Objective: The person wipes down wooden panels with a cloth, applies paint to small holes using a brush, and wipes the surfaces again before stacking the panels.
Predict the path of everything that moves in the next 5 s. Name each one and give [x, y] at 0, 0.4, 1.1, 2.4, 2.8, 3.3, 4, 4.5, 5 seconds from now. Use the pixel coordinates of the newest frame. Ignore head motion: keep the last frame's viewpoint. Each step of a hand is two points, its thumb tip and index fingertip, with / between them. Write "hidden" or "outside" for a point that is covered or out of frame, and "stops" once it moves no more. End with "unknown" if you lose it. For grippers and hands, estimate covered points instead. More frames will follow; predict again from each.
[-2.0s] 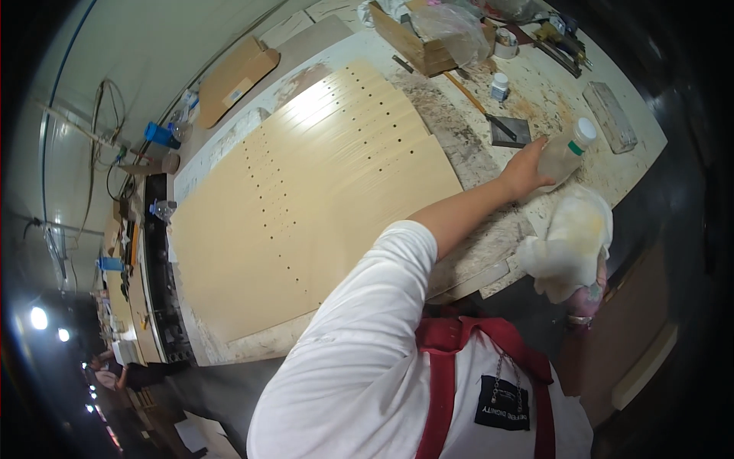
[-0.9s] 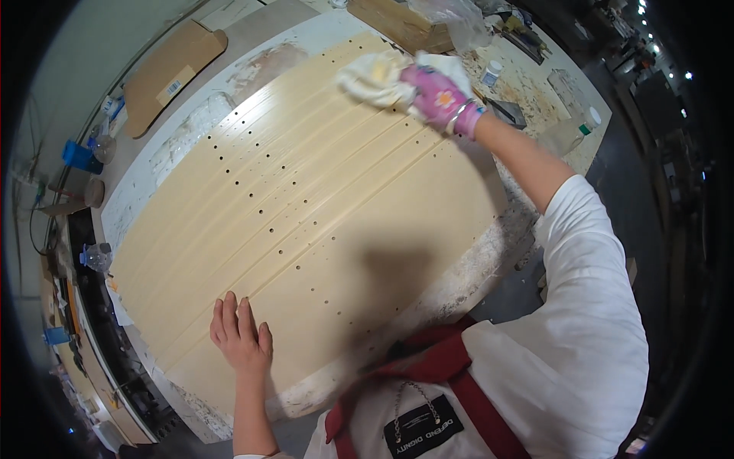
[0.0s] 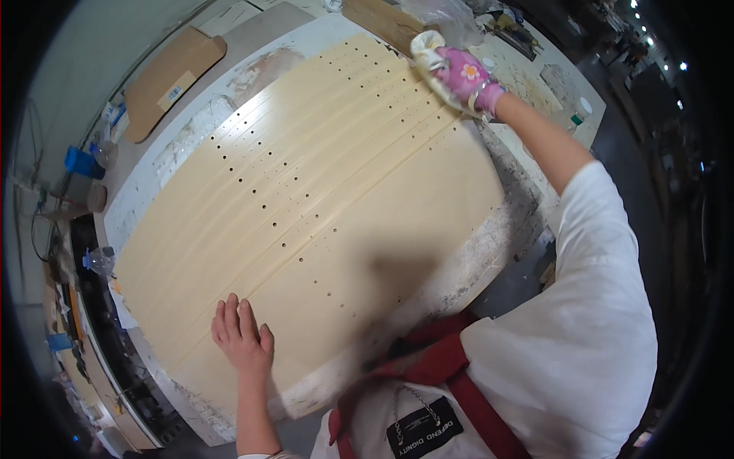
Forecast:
stained white wiping cloth: [434, 60] [338, 136] [340, 135] [416, 48] [417, 47] [374, 62] [419, 25] [407, 34] [364, 42]
left hand: [260, 323]/[242, 301] [260, 322]/[241, 299] [261, 321]/[244, 299] [181, 246]/[170, 225] stops
right hand: [428, 74]/[426, 59] [380, 141]/[373, 127] [374, 146]/[367, 131] [420, 61]/[416, 52] [433, 65]/[425, 51] [391, 75]/[382, 66] [403, 35]/[401, 28] [418, 33]/[417, 22] [380, 46]/[376, 38]

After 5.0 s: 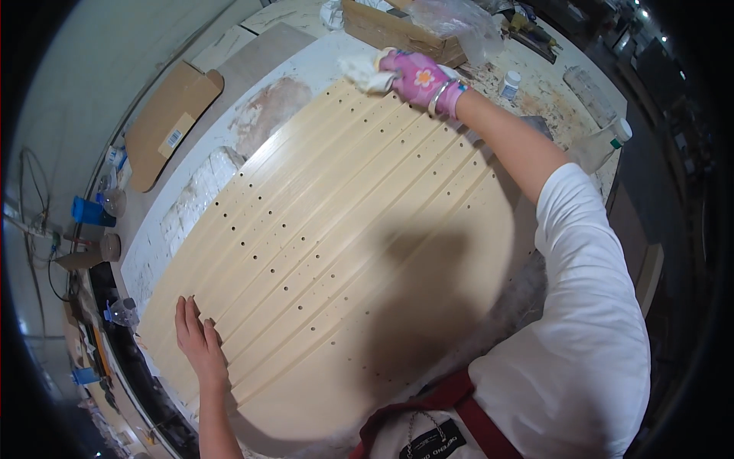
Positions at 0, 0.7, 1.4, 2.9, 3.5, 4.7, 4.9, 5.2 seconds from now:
stained white wiping cloth: [373, 72] [386, 66] [399, 56] [390, 40] [221, 202] [188, 396] [174, 410] [174, 395]
left hand: [205, 323]/[191, 300] [203, 323]/[189, 300] [203, 324]/[190, 300] [214, 321]/[194, 299] [201, 351]/[170, 337] [233, 412]/[217, 389] [227, 413]/[207, 391] [226, 414]/[205, 388]
right hand: [391, 76]/[385, 66] [405, 69]/[400, 57] [407, 63]/[403, 56] [393, 42]/[388, 27] [235, 239]/[234, 217] [209, 414]/[200, 409] [178, 412]/[175, 404] [180, 401]/[173, 385]

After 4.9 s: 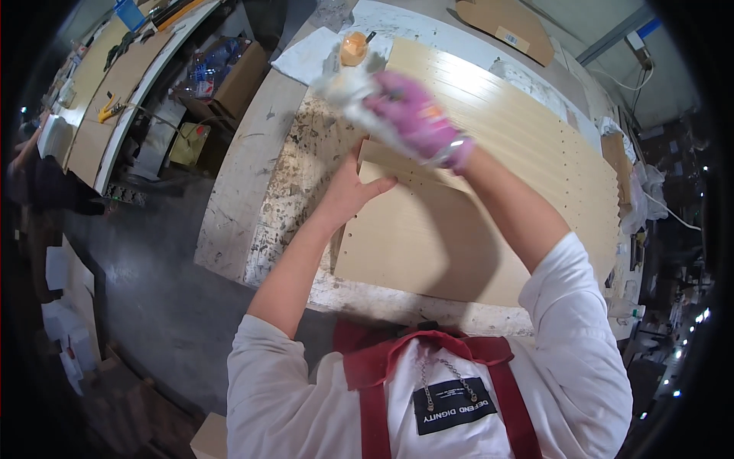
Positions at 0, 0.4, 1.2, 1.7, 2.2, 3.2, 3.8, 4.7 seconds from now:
stained white wiping cloth: [361, 103] [392, 101] [469, 77] [455, 74] [414, 60] [475, 51] [453, 52] [423, 56]
left hand: [398, 181]/[377, 143] [401, 181]/[377, 139] [359, 157]/[347, 133] [328, 148]/[323, 121] [329, 147]/[327, 123] [326, 148]/[324, 125] stops
right hand: [372, 111]/[375, 104] [406, 114]/[404, 98] [478, 57]/[466, 52] [453, 61]/[453, 59] [403, 36]/[396, 36] [468, 27]/[466, 28] [446, 24]/[441, 23] [414, 40]/[417, 37]

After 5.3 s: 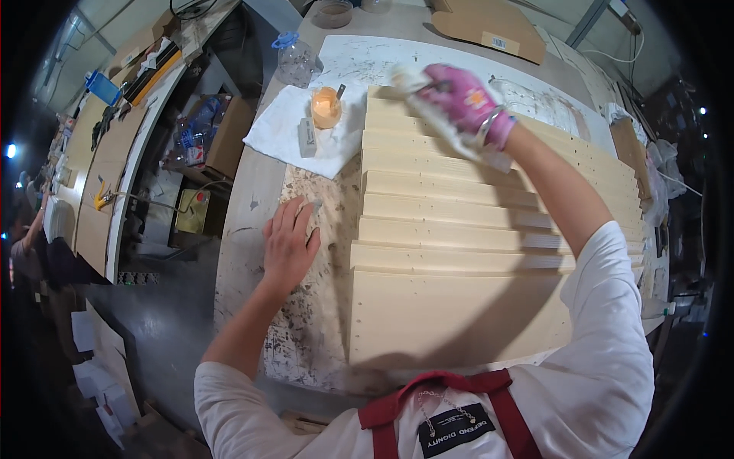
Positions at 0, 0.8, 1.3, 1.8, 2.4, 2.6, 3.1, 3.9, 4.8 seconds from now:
stained white wiping cloth: [434, 108] [487, 131] [393, 135] [402, 122] [452, 124] [578, 171] [544, 170] [490, 208] [533, 200]
left hand: [313, 232]/[309, 206] [313, 232]/[308, 207] [310, 233]/[306, 207] [310, 233]/[308, 207] [298, 233]/[297, 207] [298, 231]/[297, 205] [301, 229]/[298, 205] [374, 290]/[343, 256] [378, 284]/[351, 253]
right hand: [423, 91]/[422, 86] [472, 114]/[474, 108] [373, 139]/[363, 131] [384, 112]/[375, 107] [431, 127]/[433, 121] [573, 147]/[574, 144] [532, 148]/[532, 135] [479, 224]/[475, 217] [520, 192]/[515, 189]

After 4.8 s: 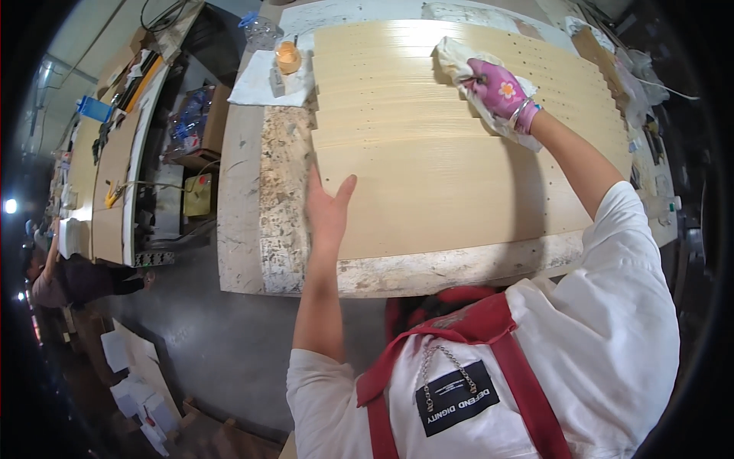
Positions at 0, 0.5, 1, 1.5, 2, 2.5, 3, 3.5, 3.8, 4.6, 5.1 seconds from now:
stained white wiping cloth: [473, 80] [472, 124] [526, 143] [500, 155] [607, 152] [605, 145] [634, 179] [636, 160] stops
stack of drilled light wooden panels: [453, 143] [453, 143] [453, 143] [453, 143] [453, 143] [453, 143] [453, 143] [453, 143] [453, 143] [453, 143] [480, 145]
left hand: [352, 179]/[326, 159] [348, 179]/[325, 162] [316, 176]/[303, 167] [463, 187]/[461, 148] [456, 180]/[454, 145] [448, 184]/[448, 149] [444, 182]/[441, 148] [427, 184]/[428, 148] [425, 186]/[428, 149] [434, 25]/[423, 7] [428, 28]/[403, 48]
right hand: [463, 81]/[458, 80] [461, 157]/[464, 146] [521, 172]/[521, 157] [513, 190]/[508, 175] [602, 162]/[605, 157] [601, 155]/[604, 151] [644, 153]/[647, 150] [668, 187]/[671, 186] [674, 176]/[675, 177] [558, 54]/[556, 42] [549, 58]/[555, 68]

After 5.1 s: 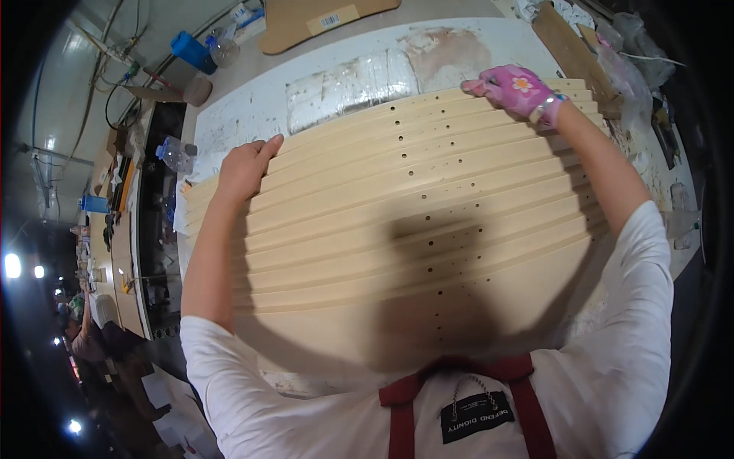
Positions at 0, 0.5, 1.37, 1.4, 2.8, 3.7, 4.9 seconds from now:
stack of drilled light wooden panels: [407, 229] [420, 303] [457, 319] [462, 316] [402, 314] [481, 229] [364, 300]
plastic-wrapped white block: [349, 88] [349, 88] [342, 102] [349, 96] [546, 82] stops
left hand: [281, 137]/[270, 167] [292, 288]/[257, 285] [296, 93]/[265, 96] [303, 93]/[271, 95] [374, 407]/[376, 392] [362, 222]/[376, 221] [300, 295]/[334, 262]
right hand: [477, 92]/[495, 99] [560, 229]/[573, 202] [551, 285]/[563, 266] [551, 282]/[564, 265] [503, 245]/[488, 236] [560, 284]/[545, 268] [441, 371]/[430, 349]

